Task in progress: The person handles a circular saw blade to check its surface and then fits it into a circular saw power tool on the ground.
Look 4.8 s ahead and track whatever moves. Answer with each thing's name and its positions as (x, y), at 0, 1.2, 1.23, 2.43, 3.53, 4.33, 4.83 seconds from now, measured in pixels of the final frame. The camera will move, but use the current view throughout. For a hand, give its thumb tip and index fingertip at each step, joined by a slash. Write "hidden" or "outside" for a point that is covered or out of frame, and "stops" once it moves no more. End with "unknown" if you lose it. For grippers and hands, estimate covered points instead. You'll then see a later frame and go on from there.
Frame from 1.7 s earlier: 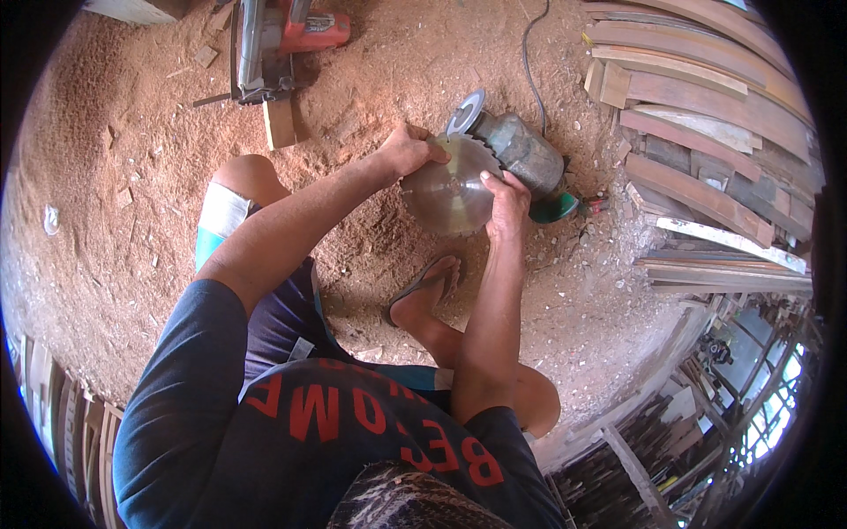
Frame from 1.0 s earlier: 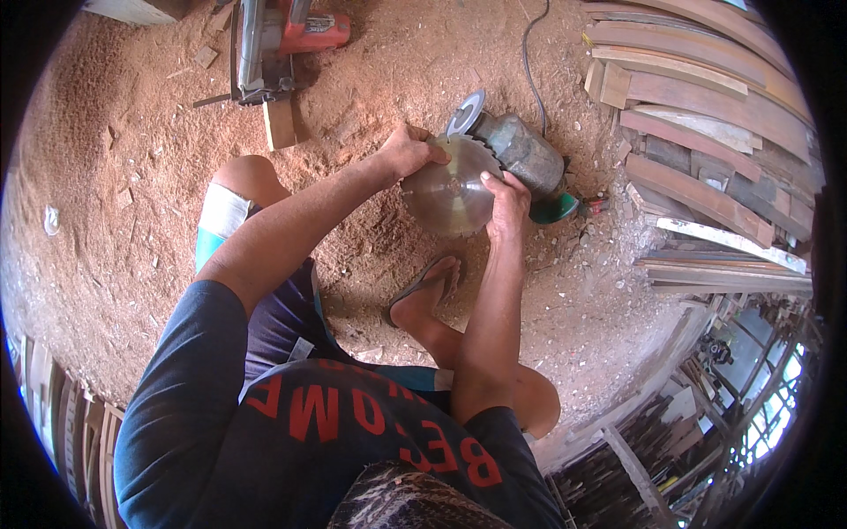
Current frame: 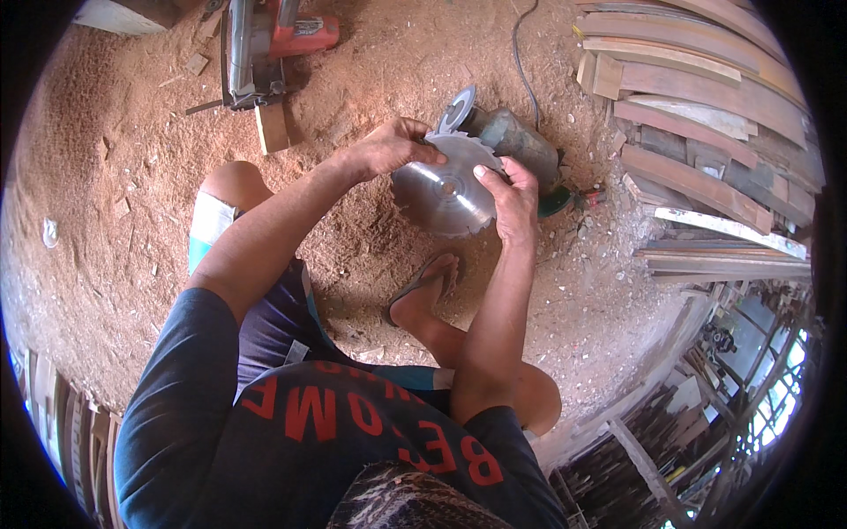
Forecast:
right hand: (479, 168)/(478, 162) (481, 171)/(487, 164) (480, 171)/(488, 164) (482, 172)/(497, 170) stops

